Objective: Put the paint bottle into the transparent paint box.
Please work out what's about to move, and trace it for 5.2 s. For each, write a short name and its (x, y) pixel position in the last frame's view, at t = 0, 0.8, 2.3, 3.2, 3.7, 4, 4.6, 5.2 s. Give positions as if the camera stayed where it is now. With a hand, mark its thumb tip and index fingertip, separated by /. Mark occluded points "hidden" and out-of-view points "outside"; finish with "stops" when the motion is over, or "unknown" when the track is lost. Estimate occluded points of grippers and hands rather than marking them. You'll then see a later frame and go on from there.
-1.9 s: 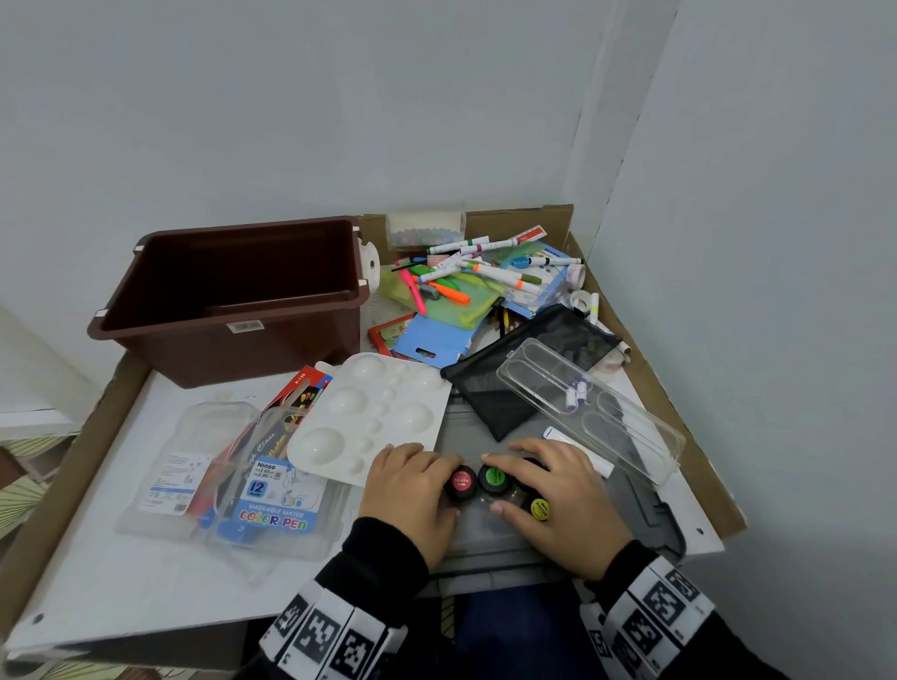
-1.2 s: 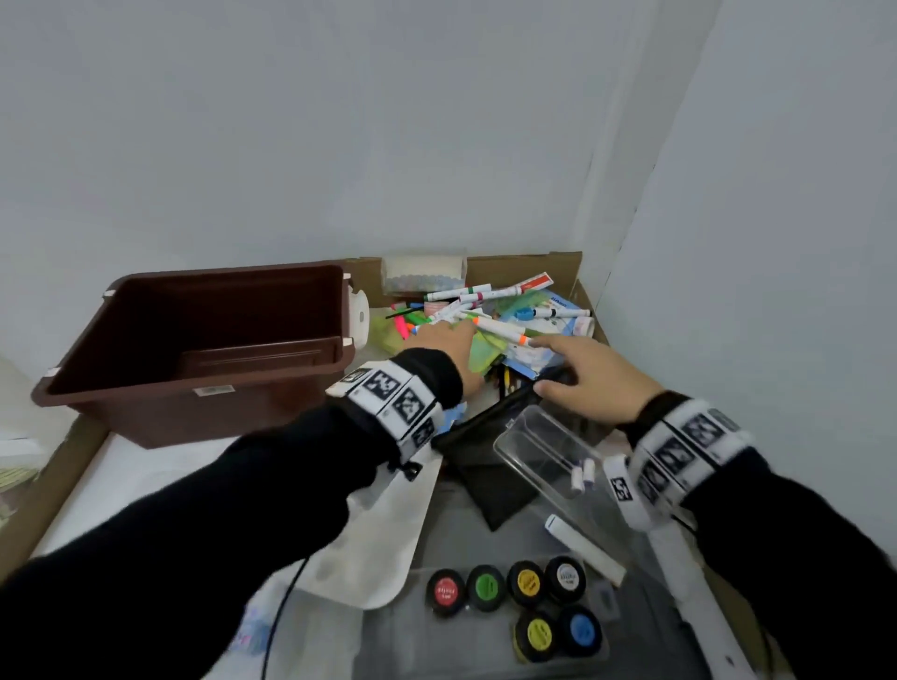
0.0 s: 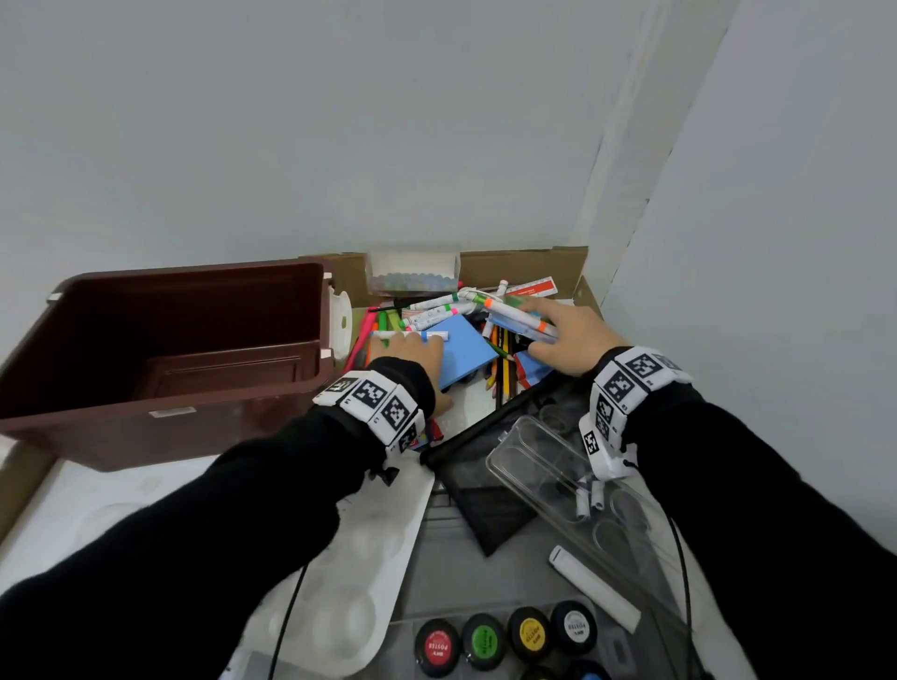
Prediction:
orange paint bottle: hidden hidden (414, 633) outside outside outside outside outside
purple paint bottle: hidden (463, 366) outside outside outside outside outside outside
plain blue notepad: (460, 348) (453, 314) (442, 354) stops
blue color pencil box: (521, 325) (538, 333) stops
white marker with orange cap: (516, 315) hidden (527, 350) stops
left hand: (449, 395)/(430, 349) (443, 362)/(446, 344) (434, 651)/(449, 609) outside/(451, 667) outside/(451, 669) outside/(458, 678) outside (452, 560)/(448, 534)
right hand: (529, 342)/(518, 305) (482, 373)/(466, 348) outside/(496, 670) outside outside outside outside (511, 587)/(500, 556)

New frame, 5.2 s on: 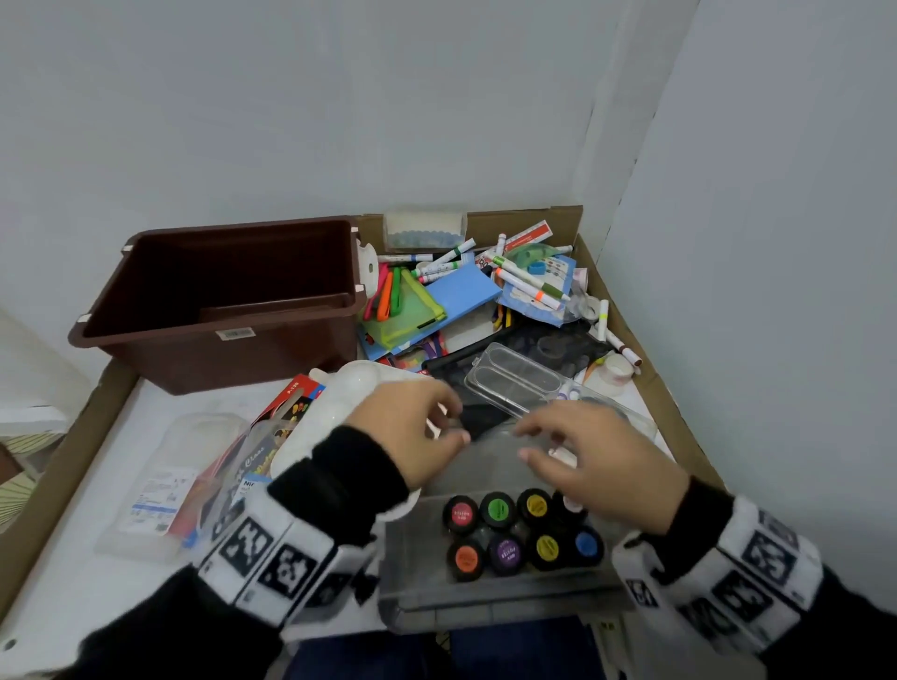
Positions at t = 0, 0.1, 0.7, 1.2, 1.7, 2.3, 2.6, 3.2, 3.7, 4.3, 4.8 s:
dark blue paint bottle: hidden hidden hidden (478, 283) (463, 257) (443, 223) (422, 221) (433, 268) (484, 285) (488, 324) (473, 312)
plain blue notepad: (454, 296) (454, 296) (466, 295) (480, 345) (419, 357) stops
blue color pencil box: (537, 285) (537, 285) (523, 270) (522, 269) (541, 245) (509, 247) (499, 294) (480, 328) stops
white marker with orange cap: (527, 289) (527, 289) (518, 269) (520, 264) (537, 238) (477, 285) (444, 312) (390, 331) stops
left hand: (470, 428)/(466, 412) (472, 364)/(466, 350) (453, 329)/(456, 288) (468, 320)/(479, 322) (484, 294)/(480, 290) (444, 222)/(431, 205) (428, 223)/(416, 202) (440, 277)/(433, 252) (493, 293)/(490, 274) (492, 325)/(486, 314) (483, 327)/(476, 301)
right hand: (516, 448)/(507, 431) (518, 379)/(508, 360) (518, 293)/(513, 253) (523, 286)/(516, 249) (543, 256)/(535, 227) (515, 273)/(490, 235) (469, 333)/(427, 297) (535, 296)/(516, 280) (527, 287)/(511, 295) (533, 298)/(533, 297) (543, 286)/(541, 299)

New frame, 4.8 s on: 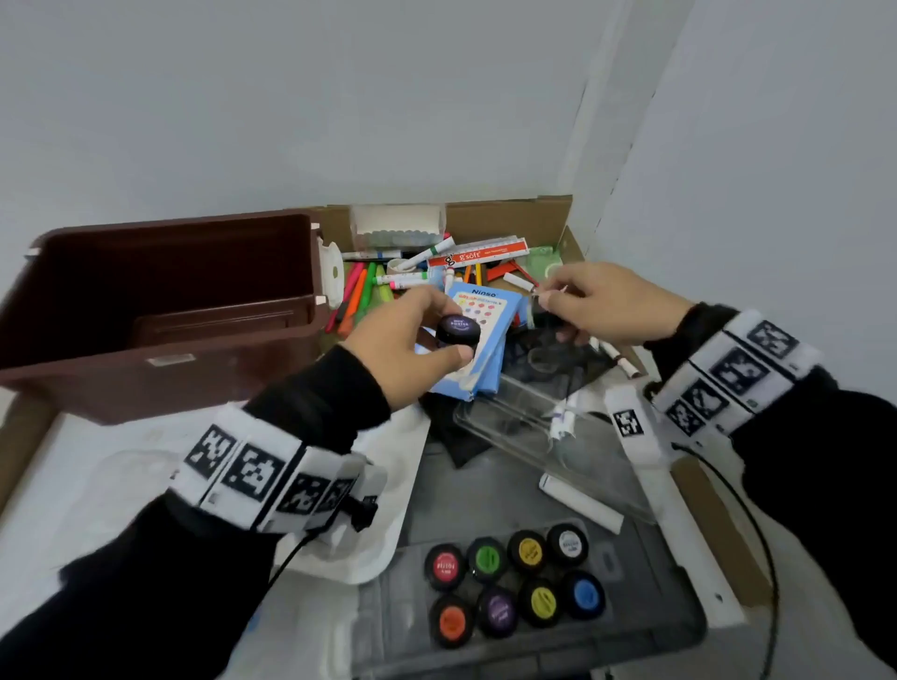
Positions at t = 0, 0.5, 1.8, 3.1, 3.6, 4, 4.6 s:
dark blue paint bottle: (457, 331) (332, 574) (357, 640) (435, 621) (435, 621) hidden hidden
black paint bottle: hidden (428, 641) (407, 636) (483, 617) (483, 617) hidden hidden
transparent paint box: (484, 590) (484, 590) (484, 590) (542, 590) stops
left hand: (469, 349)/(460, 317) (344, 601)/(345, 555) (361, 672)/(361, 610) (430, 649)/(432, 571) (414, 451)/(437, 419) (454, 300)/(455, 282) (468, 308)/(483, 307)
right hand: (535, 294)/(533, 309) (419, 669)/(397, 606) (402, 659)/(398, 618) (537, 659)/(524, 522) (572, 471)/(557, 439) (526, 320)/(519, 297) (493, 249)/(479, 229)

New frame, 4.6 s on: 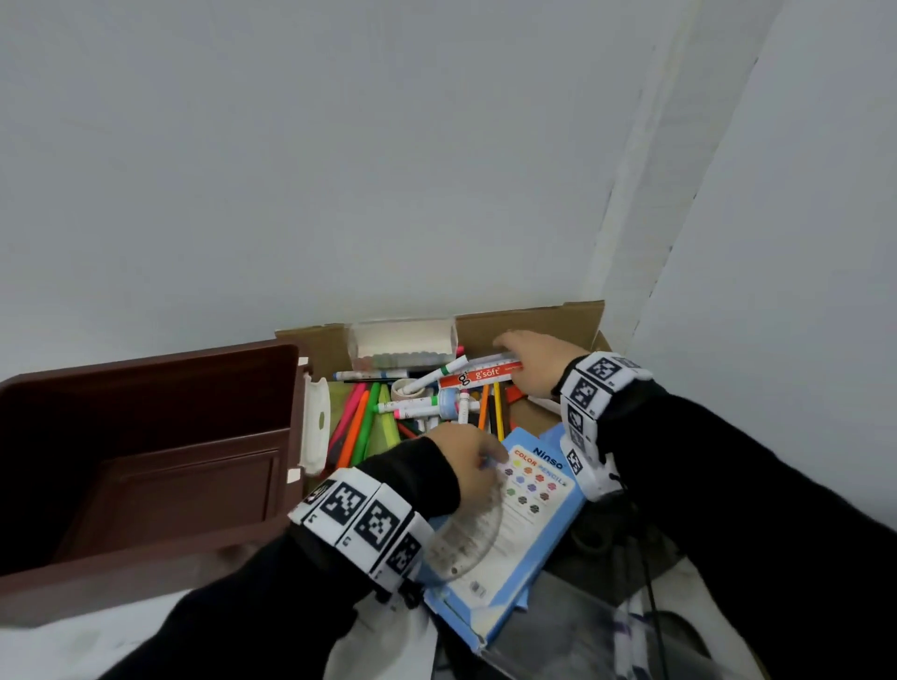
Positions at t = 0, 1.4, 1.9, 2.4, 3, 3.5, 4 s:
teal green paint bottle: hidden (539, 348) (614, 393) (614, 408) (625, 419) outside outside
brown paint bottle: hidden hidden hidden hidden hidden (537, 456) outside
slim red and white box: (484, 372) (504, 414) stops
clear container with white contents: (402, 344) (402, 344) (373, 356) (376, 369) stops
left hand: (485, 458)/(505, 450) (470, 359)/(484, 347) (479, 394)/(481, 360) (469, 386)/(467, 350) (488, 327)/(472, 314) (578, 494)/(587, 459) outside
right hand: (514, 372)/(496, 345) (528, 357)/(535, 336) (586, 401)/(608, 384) (587, 413)/(609, 399) (593, 423)/(614, 412) outside/(652, 679) outside

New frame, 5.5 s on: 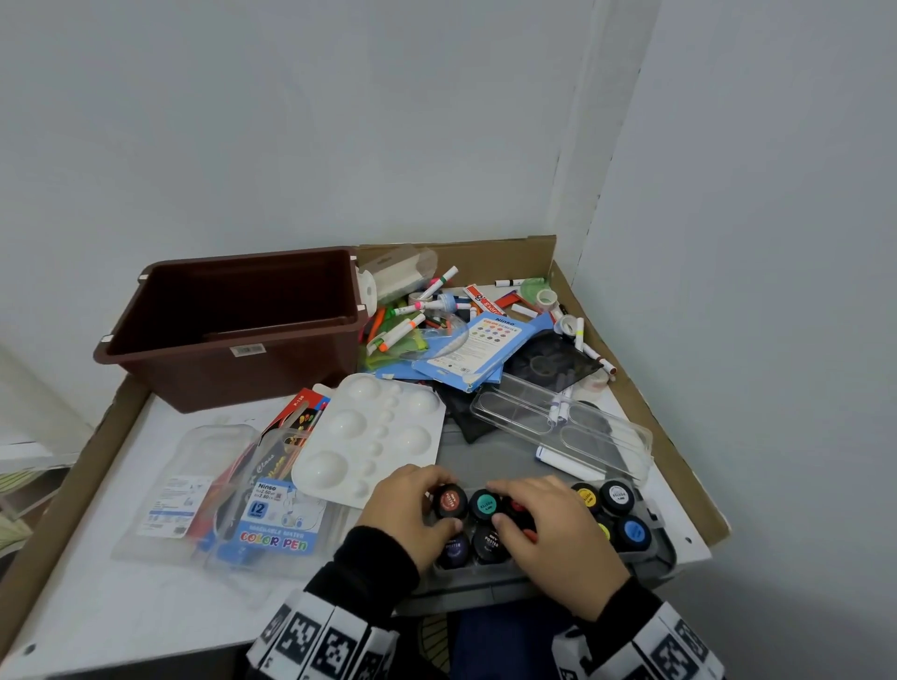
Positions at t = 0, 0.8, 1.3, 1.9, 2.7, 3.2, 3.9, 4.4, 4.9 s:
orange paint bottle: (526, 539) (526, 539) (526, 539) (526, 539) (526, 539) (526, 539) (526, 539) (526, 539) (529, 511)
purple paint bottle: (563, 536) (563, 536) (563, 536) (563, 536) (563, 536) (563, 536) (563, 536) (563, 536) (573, 506)
dark blue paint bottle: (453, 551) (453, 551) (453, 551) (453, 551) (453, 551) (453, 551) (453, 551) (453, 551) (442, 520)
black paint bottle: (489, 544) (489, 544) (489, 544) (489, 544) (489, 544) (489, 544) (489, 544) (489, 544) (485, 513)
teal green paint bottle: (485, 505) (484, 504) (484, 504) (484, 504) (484, 504) (484, 504) (484, 504) (484, 504) (480, 471)
brown paint bottle: (448, 501) (449, 505) (449, 505) (449, 505) (449, 505) (449, 505) (449, 505) (449, 505) (440, 472)
red paint bottle: (519, 501) (519, 501) (519, 501) (519, 501) (519, 501) (519, 501) (519, 501) (519, 501) (521, 469)
light green paint bottle: (552, 499) (552, 499) (552, 499) (552, 499) (552, 499) (552, 499) (552, 499) (552, 499) (561, 466)
transparent paint box: (535, 524) (535, 524) (535, 524) (535, 524) (535, 524) (535, 524) (537, 525) (539, 525) (546, 496)
transparent paint box lid: (562, 426) (552, 419) (557, 418) (518, 519) (539, 518) (539, 518) (538, 519) (540, 519) (546, 488)
left hand: (461, 514)/(462, 474) (451, 506)/(454, 481) (419, 500)/(439, 476) (459, 533)/(451, 477) (447, 534)/(425, 496) (436, 530)/(418, 532) (437, 531)/(434, 529) (433, 532)/(424, 494) (436, 536)/(431, 473)
right hand: (490, 513)/(478, 481) (571, 440)/(566, 383) (585, 446)/(575, 399) (583, 548)/(541, 487) (645, 501)/(650, 470) (645, 514)/(652, 516) (650, 519)/(643, 511) (616, 526)/(636, 501) (623, 502)/(651, 459)

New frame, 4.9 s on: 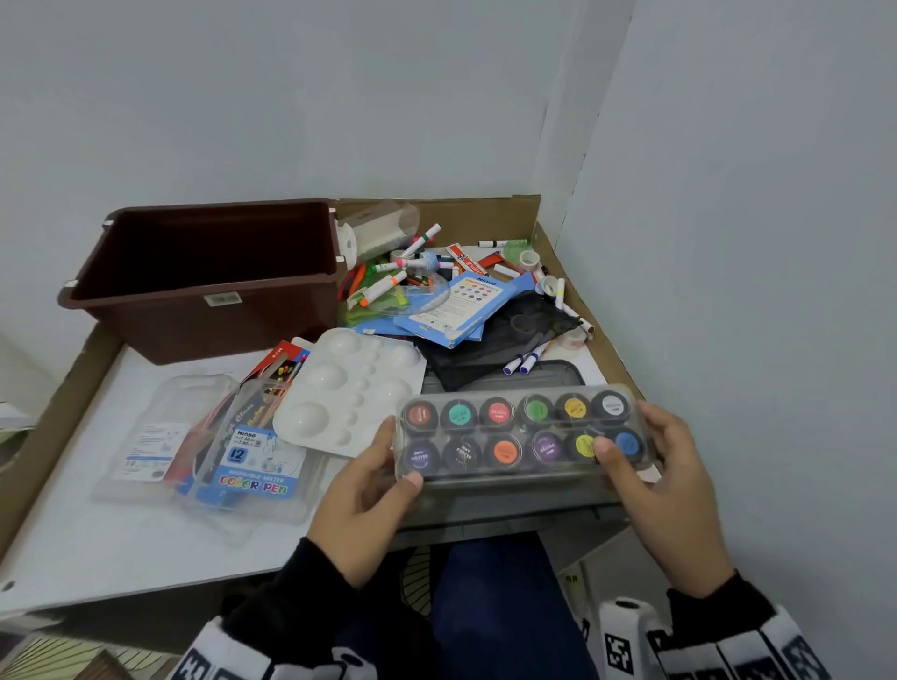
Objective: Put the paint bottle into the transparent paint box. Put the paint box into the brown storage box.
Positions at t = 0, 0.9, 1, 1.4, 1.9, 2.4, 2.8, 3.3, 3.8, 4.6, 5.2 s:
orange paint bottle: (505, 451) (159, 196) (166, 206) (225, 242) (241, 265) (239, 278) (239, 283) (238, 279) (240, 283) (223, 277) (223, 277)
purple paint bottle: (547, 447) (199, 188) (205, 202) (255, 245) (268, 268) (267, 279) (267, 280) (264, 280) (268, 282) (252, 276) (252, 276)
dark blue paint bottle: (421, 457) (75, 212) (80, 212) hidden hidden hidden hidden hidden hidden hidden hidden
black paint bottle: (462, 453) (116, 203) (125, 209) (195, 241) (212, 263) hidden hidden hidden hidden hidden hidden
teal green paint bottle: (458, 414) (105, 179) (116, 183) (190, 221) (210, 246) (213, 264) (212, 269) (212, 264) (214, 267) (199, 264) (199, 264)
brown paint bottle: (419, 415) (58, 185) (69, 185) (155, 214) (179, 240) hidden hidden hidden hidden (170, 264) (170, 264)
red paint bottle: (498, 412) (147, 171) (155, 181) (221, 222) (237, 247) (238, 262) (237, 265) (237, 261) (239, 264) (224, 261) (224, 261)
light green paint bottle: (537, 409) (187, 165) (193, 179) (248, 225) (262, 250) (264, 261) (263, 264) (263, 261) (265, 264) (250, 260) (250, 260)
transparent paint box: (521, 439) (173, 199) (176, 203) (233, 238) (249, 264) (255, 276) (254, 278) (252, 275) (257, 278) (236, 269) (236, 269)
transparent paint box lid: (521, 429) (172, 186) (175, 192) (234, 232) (250, 257) (255, 270) (254, 272) (253, 270) (257, 273) (237, 267) (237, 267)
left hand: (414, 475)/(410, 415) (49, 189)/(23, 171) (62, 188)/(35, 172) (150, 218)/(130, 201) (177, 248)/(148, 262) (207, 284)/(192, 275) (197, 273)/(184, 278) (198, 271)/(188, 277) (200, 286)/(186, 277) (211, 283)/(204, 291) (209, 401)/(227, 382)
right hand: (594, 441)/(622, 404) (340, 196)/(340, 196) (324, 219)/(336, 213) (332, 253)/(335, 220) (332, 254)/(335, 222) (332, 253)/(334, 222) (332, 253)/(334, 222) (332, 253)/(334, 222) (331, 252)/(336, 222) (323, 262)/(334, 236) (293, 341)/(290, 304)

